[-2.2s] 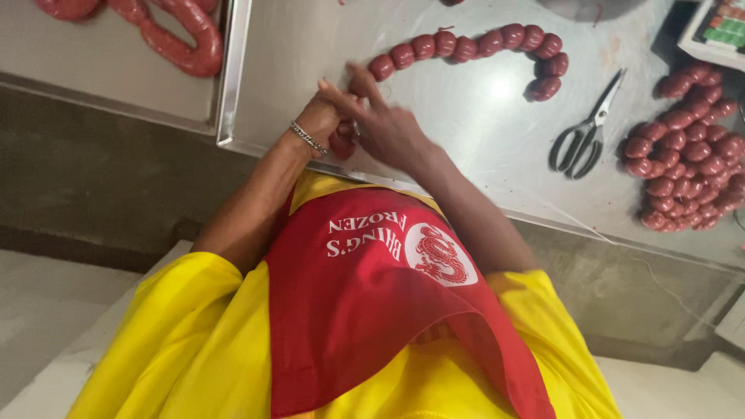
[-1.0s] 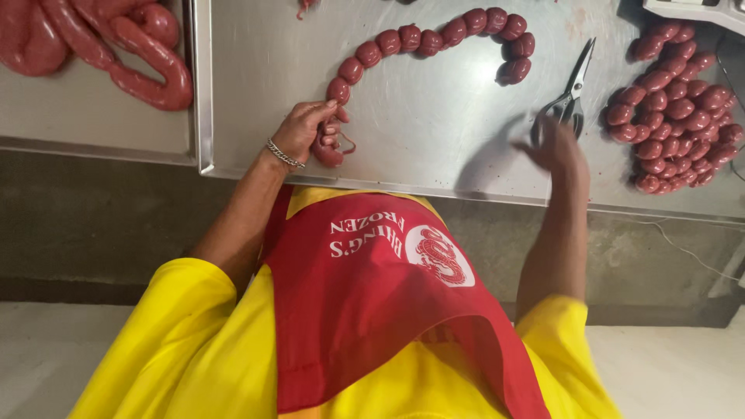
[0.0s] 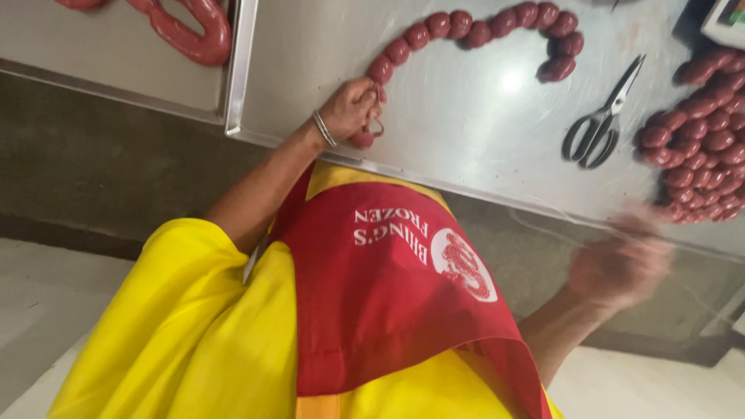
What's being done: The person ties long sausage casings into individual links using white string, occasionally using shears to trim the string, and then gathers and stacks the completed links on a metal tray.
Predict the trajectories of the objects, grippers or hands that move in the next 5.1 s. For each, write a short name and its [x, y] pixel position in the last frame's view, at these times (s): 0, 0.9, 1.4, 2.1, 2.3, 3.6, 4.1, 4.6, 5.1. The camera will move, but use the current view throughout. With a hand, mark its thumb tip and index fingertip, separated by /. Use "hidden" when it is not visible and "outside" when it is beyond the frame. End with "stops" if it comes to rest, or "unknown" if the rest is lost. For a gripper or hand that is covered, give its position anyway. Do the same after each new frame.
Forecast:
black-handled shears: [604, 118] [604, 118] [586, 144] [423, 142] [410, 130] [522, 123] stops
chain of tied sausage links: [477, 33] [460, 34] [473, 39] [472, 37] [473, 38] [515, 66] [638, 131] [631, 135] [631, 135]
short sausage end piece: [363, 133] [360, 129] [358, 124] [352, 127] [352, 132] [348, 124] [361, 118] [360, 132] [385, 134]
white string: [541, 221] [516, 174] [462, 167] [634, 252] [684, 275] [684, 275] [684, 275] [565, 234] [478, 204]
left hand: [376, 96]/[380, 106] [373, 99]/[384, 104] [359, 92]/[369, 97] [363, 90]/[377, 91] [362, 97]/[376, 100] [354, 90]/[362, 98] [366, 81]/[375, 83] [373, 95]/[385, 101] [393, 105]/[397, 112]
right hand: [557, 237]/[556, 233] [577, 195]/[599, 197] [563, 164]/[562, 167] [437, 176]/[424, 176] [418, 157]/[417, 163] [512, 86]/[529, 56] [644, 156]/[666, 140] [456, 140]/[450, 137] [499, 217]/[493, 222]

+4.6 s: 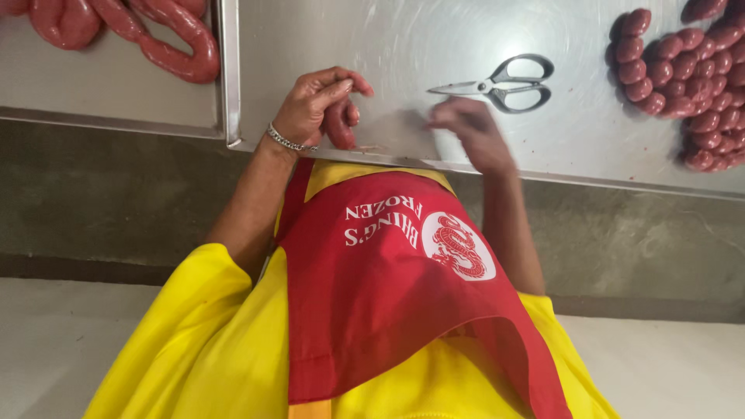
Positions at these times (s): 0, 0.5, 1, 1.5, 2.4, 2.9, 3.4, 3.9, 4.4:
short sausage end piece: [339, 125] [368, 123] [404, 131] [394, 132] [396, 135] [394, 134] [406, 104] [401, 107] [396, 96]
white string: [570, 207] [475, 185] [420, 120] [427, 108] [428, 125] [524, 185] [529, 179] [531, 183] [483, 134]
left hand: [346, 85]/[360, 89] [373, 92]/[377, 99] [426, 128]/[430, 122] [407, 111]/[420, 106] [408, 123]/[415, 127] [416, 113]/[420, 119] [403, 125]/[397, 92] [400, 87]/[408, 116] [388, 88]/[400, 110]
right hand: [443, 120]/[437, 117] [497, 196]/[492, 202] [429, 122]/[427, 124] [432, 103]/[429, 106] [442, 124]/[433, 128] [523, 150]/[522, 162] [598, 165]/[589, 170] [573, 177]/[562, 166] [514, 77]/[513, 51]

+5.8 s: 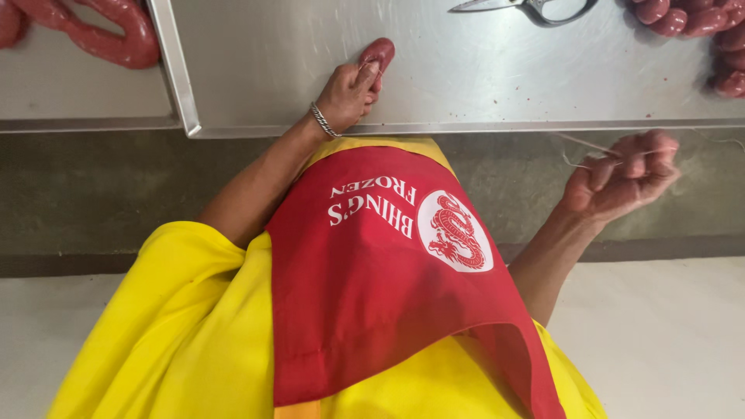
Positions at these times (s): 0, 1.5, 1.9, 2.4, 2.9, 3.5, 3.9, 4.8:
short sausage end piece: [375, 63] [371, 58] [365, 53] [370, 34] [378, 47] [339, 32] [350, 16] [342, 38]
long chain of tied sausage links: hidden hidden hidden hidden hidden hidden outside [370, 11]
white string: [576, 142] [379, 61] [435, 129] [523, 171] [542, 150] [601, 177] [652, 200] [656, 196]
left hand: [377, 63]/[375, 91] [363, 69]/[363, 74] [362, 64]/[364, 71] [363, 50]/[362, 58] [366, 46]/[382, 59] [342, 52]/[354, 33] [354, 20]/[375, 33] [367, 53]/[378, 27]
right hand: [642, 153]/[636, 151] [393, 58]/[377, 11] [467, 127]/[456, 120] [521, 200]/[516, 207] [573, 144]/[595, 136] outside [385, 6]/[384, 10] [364, 77]/[362, 68]

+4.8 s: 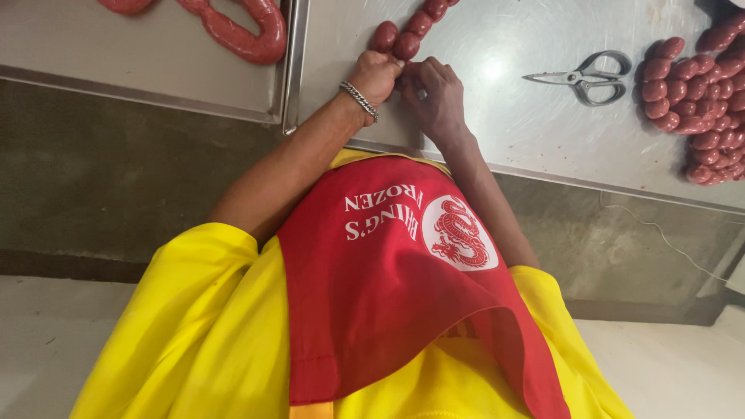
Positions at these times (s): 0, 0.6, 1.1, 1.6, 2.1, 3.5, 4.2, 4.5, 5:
short sausage end piece: [384, 41] [354, 33] [334, 36] [320, 29] [306, 15] [329, 23] [319, 24] [316, 25] [315, 29]
long chain of tied sausage links: [421, 22] [408, 13] [393, 6] [369, 11] outside outside outside outside outside
white string: [646, 225] [644, 233] [679, 252] [674, 247] [704, 231] hidden hidden [398, 63] [520, 117]
left hand: [406, 60]/[420, 38] [370, 58]/[374, 65] [343, 51]/[351, 60] [327, 48]/[338, 59] [314, 38]/[322, 50] [332, 49]/[341, 61] [326, 47]/[342, 59] [324, 50]/[330, 63] [319, 53]/[325, 68]
right hand: [406, 82]/[407, 73] [390, 80]/[402, 51] [367, 91]/[371, 59] [412, 53]/[410, 58] [492, 84]/[486, 92] outside [346, 66]/[284, 16] [415, 66]/[418, 16] [627, 103]/[648, 81]

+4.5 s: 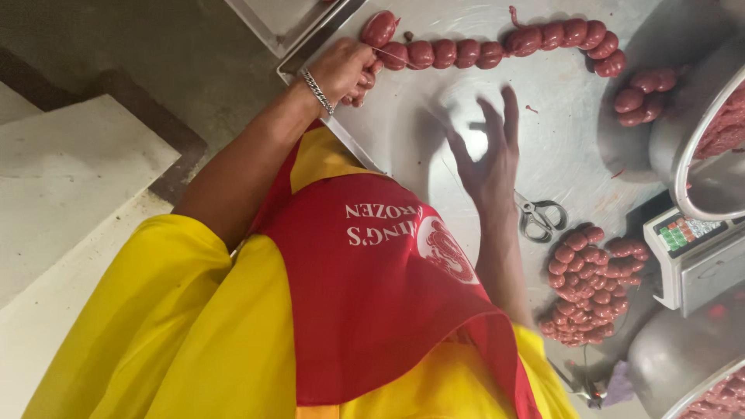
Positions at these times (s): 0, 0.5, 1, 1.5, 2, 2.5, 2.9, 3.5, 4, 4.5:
short sausage end piece: [377, 33] [374, 35] [378, 37] [377, 34] [378, 37] [384, 55] [395, 62] [404, 86] [407, 71] [373, 37]
long chain of tied sausage links: [494, 52] [491, 49] [489, 58] [467, 49] [466, 49] [467, 59] [478, 53] [520, 53] [493, 64] [443, 50]
white string: [436, 119] [484, 201] [539, 284] [556, 275] [546, 291] [542, 275] [534, 244] [459, 181] [369, 107] [520, 267]
left hand: [371, 59]/[371, 74] [364, 58]/[363, 76] [368, 62]/[367, 76] [367, 58]/[368, 72] [368, 62]/[370, 76] [380, 72]/[378, 87] [388, 84]/[385, 99] [392, 96]/[383, 117] [392, 90]/[384, 108] [373, 63]/[374, 75]
right hand: [448, 130]/[476, 94] [559, 233]/[579, 226] [578, 186]/[580, 180] [396, 128]/[396, 121] [549, 216]/[536, 219] [501, 224]/[494, 235] [577, 200]/[574, 192] [471, 93]/[483, 24] [431, 155]/[383, 131] [455, 177]/[466, 153]

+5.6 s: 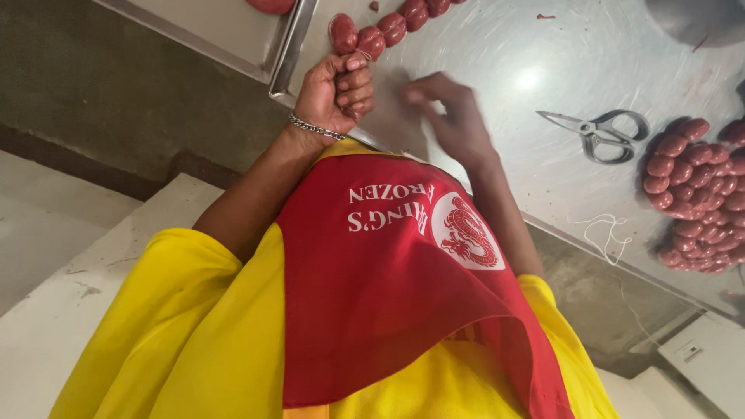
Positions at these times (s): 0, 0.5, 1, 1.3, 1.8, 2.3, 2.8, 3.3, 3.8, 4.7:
short sausage end piece: [342, 35] [341, 35] [356, 25] [366, 42] [363, 49] [368, 58] [376, 57] [380, 58] [380, 56] [358, 50]
long chain of tied sausage links: [412, 14] [392, 23] [404, 16] [414, 30] [416, 30] [425, 29] outside outside outside outside
white string: [602, 235] [565, 203] [537, 183] [579, 200] [555, 192] [506, 157] [592, 219] [627, 263] [666, 311] hidden
left hand: [349, 60]/[347, 69] [349, 55]/[346, 64] [362, 55]/[358, 68] [370, 64]/[366, 75] [368, 72]/[363, 84] [368, 84]/[367, 92] [377, 82]/[375, 93] [379, 82]/[377, 95] [378, 81]/[377, 94] [360, 78]/[358, 89]
right hand: [421, 101]/[421, 85] [502, 192]/[492, 194] [577, 179]/[589, 183] [475, 73]/[468, 54] [433, 68]/[428, 67] [570, 51]/[564, 48] [392, 4]/outside outside outside [509, 5]/outside

